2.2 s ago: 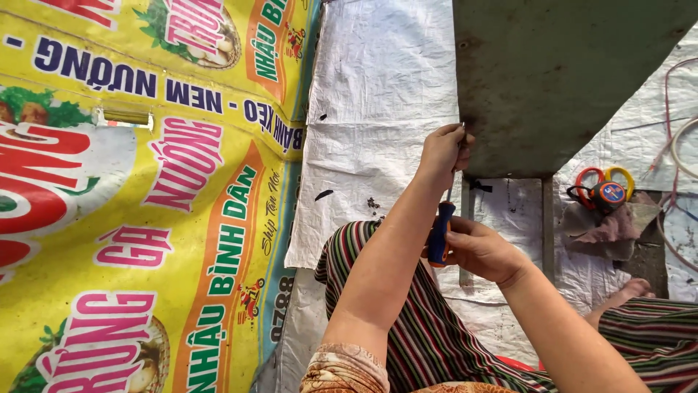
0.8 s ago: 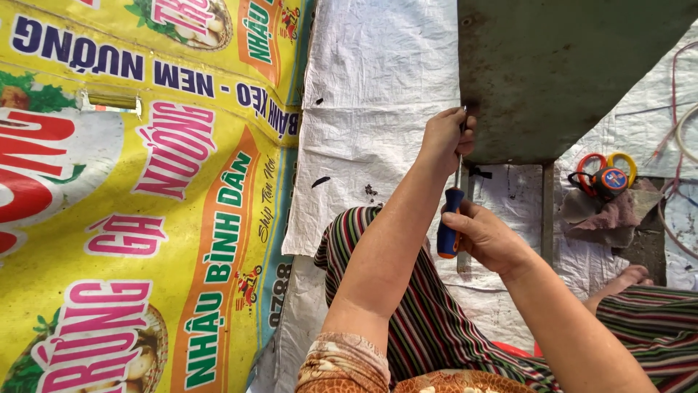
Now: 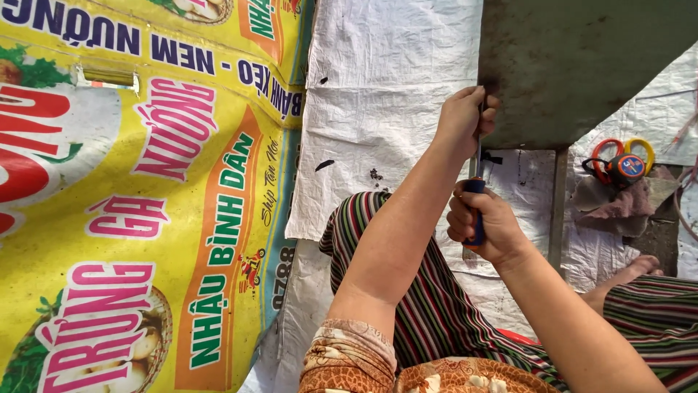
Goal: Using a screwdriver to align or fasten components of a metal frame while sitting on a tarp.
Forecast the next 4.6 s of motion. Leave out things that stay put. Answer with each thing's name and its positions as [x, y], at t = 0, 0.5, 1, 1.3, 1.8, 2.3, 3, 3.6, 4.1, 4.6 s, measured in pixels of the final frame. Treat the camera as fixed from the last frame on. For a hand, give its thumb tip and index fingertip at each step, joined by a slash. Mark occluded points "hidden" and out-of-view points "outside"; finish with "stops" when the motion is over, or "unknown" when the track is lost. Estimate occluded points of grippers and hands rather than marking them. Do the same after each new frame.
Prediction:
left hand: [478, 87]/[486, 89] [477, 88]/[485, 88] [480, 90]/[486, 91] [490, 99]/[481, 99] [474, 94]/[461, 93] [477, 97]/[463, 95] [477, 99]/[463, 98] [472, 149]/[450, 155] [471, 155]/[472, 158] [476, 151]/[480, 153]
right hand: [465, 195]/[457, 190] [469, 193]/[460, 188] [458, 194]/[450, 204] [451, 204]/[451, 210] [470, 204]/[469, 214] [469, 199]/[466, 210] [484, 188]/[467, 204] [473, 197]/[460, 202] [477, 218]/[468, 209] [460, 215]/[469, 210]

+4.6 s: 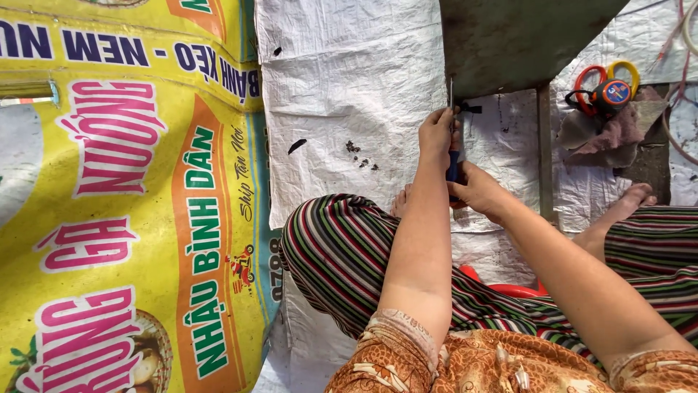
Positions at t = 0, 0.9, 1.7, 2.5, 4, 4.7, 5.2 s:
blue and orange screwdriver: [453, 159] [452, 161] [456, 160] [457, 157] [468, 165] [469, 165] [468, 159]
left hand: [446, 109]/[451, 111] [450, 110]/[452, 113] [450, 108]/[446, 110] [448, 104]/[450, 105] [464, 103]/[459, 107] [463, 104]/[460, 114] [458, 105]/[464, 106]
right hand: [439, 185]/[448, 177] [437, 192]/[450, 185] [458, 183]/[450, 176] [445, 186]/[443, 185] [462, 170]/[463, 174] [461, 191]/[465, 183] [459, 177]/[456, 180]

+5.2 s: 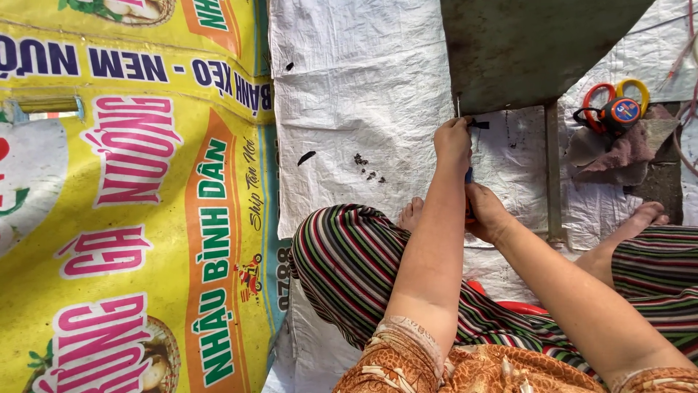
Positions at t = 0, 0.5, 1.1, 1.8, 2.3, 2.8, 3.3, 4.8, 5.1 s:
blue and orange screwdriver: [469, 174] [463, 175] [464, 181] [458, 178] [455, 177] [455, 184] [463, 180] stops
left hand: [458, 120]/[465, 121] [457, 126]/[453, 128] [470, 129]/[461, 133] [459, 124]/[457, 131] [452, 121]/[460, 125] [451, 125]/[449, 129] [459, 124]/[451, 123] stops
right hand: [460, 191]/[458, 193] [449, 195]/[450, 183] [454, 201]/[463, 193] [444, 196]/[450, 199] [444, 200]/[441, 196] [443, 210]/[436, 198] [442, 202]/[453, 193] [449, 209]/[452, 195] [454, 201]/[449, 193]

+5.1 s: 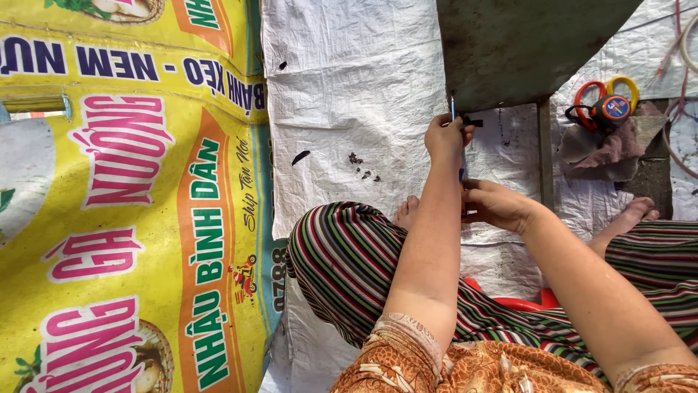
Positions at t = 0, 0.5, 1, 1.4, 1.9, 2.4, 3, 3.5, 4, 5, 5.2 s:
blue and orange screwdriver: [462, 174] [464, 173] [476, 185] [473, 186] [469, 188] [465, 189] [471, 185] [477, 189] [484, 178] [537, 166] [542, 165]
left hand: [456, 119]/[451, 119] [450, 119]/[454, 118] [457, 106]/[448, 106] [448, 101]/[442, 107] [438, 99]/[442, 110] [440, 102]/[454, 104] [441, 98]/[441, 101] [421, 127]/[427, 126] [389, 166]/[380, 174] [456, 152]/[448, 150] [457, 153]/[448, 149]
right hand: [455, 197]/[450, 189] [454, 198]/[461, 190] [469, 205]/[477, 194] [473, 205]/[472, 199] [467, 205]/[467, 203] [461, 205]/[463, 205] [465, 201]/[473, 198] [478, 201]/[483, 200] [482, 195]/[492, 191] [528, 183]/[542, 176] [531, 184]/[548, 175]

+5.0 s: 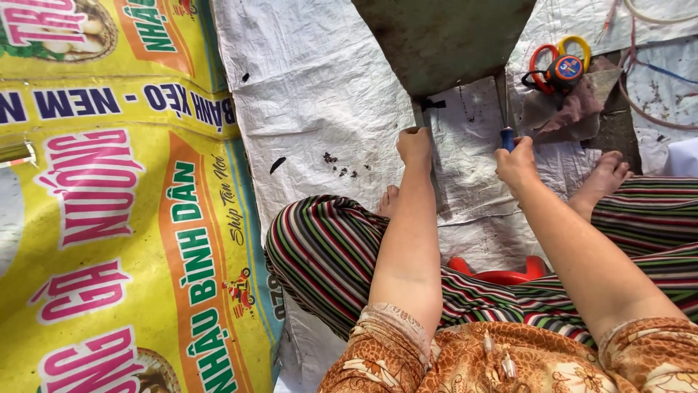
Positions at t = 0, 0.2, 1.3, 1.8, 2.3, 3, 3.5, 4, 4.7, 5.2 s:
blue and orange screwdriver: [507, 134] [510, 133] [498, 166] [456, 159] [434, 154] [429, 163] [421, 150] [424, 150] [416, 161] [417, 164]
left hand: [424, 132]/[417, 131] [424, 133]/[416, 130] [378, 106]/[371, 74] [405, 79]/[403, 50] [392, 71]/[388, 53] [385, 69]/[382, 63] [372, 54]/[381, 59] [375, 54]/[377, 56] [375, 59]/[378, 53] [380, 59]/[383, 53]
right hand: [500, 152]/[514, 143] [502, 153]/[517, 142] [502, 203]/[517, 175] [463, 191]/[469, 165] [436, 183]/[442, 164] [427, 180]/[436, 163] [430, 155]/[426, 159] [430, 151]/[426, 161] [426, 149]/[414, 170] [423, 158]/[411, 176]

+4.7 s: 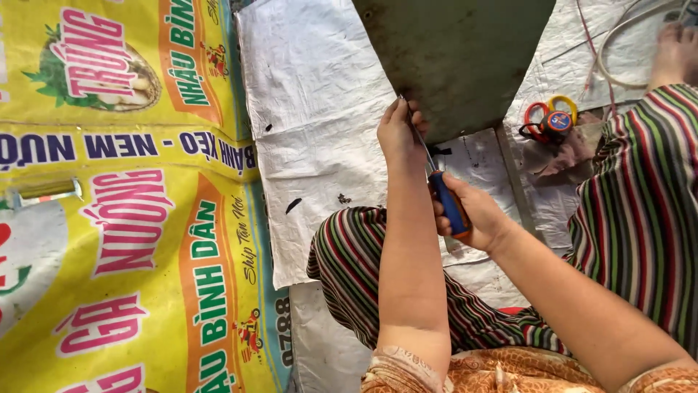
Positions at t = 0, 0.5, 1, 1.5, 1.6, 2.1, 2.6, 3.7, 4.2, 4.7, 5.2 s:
blue and orange screwdriver: [437, 180] [438, 182] [443, 182] [434, 185] [439, 182] [435, 179] [445, 177] [431, 184] [423, 184] [427, 186] [419, 184]
left hand: [399, 99]/[401, 95] [403, 100]/[406, 96] [401, 106]/[400, 105] [400, 102]/[403, 99] [400, 104]/[401, 101] [384, 116]/[381, 106] [392, 130]/[383, 101] [402, 117]/[412, 113] stops
right hand: [446, 170]/[435, 188] [444, 177]/[433, 194] [437, 197]/[451, 190] [445, 179]/[429, 197] [440, 189]/[437, 191] [446, 179]/[425, 190] [447, 185]/[448, 179] [430, 186]/[430, 182] [433, 187]/[417, 189] [424, 206]/[429, 208] [426, 199]/[411, 203]

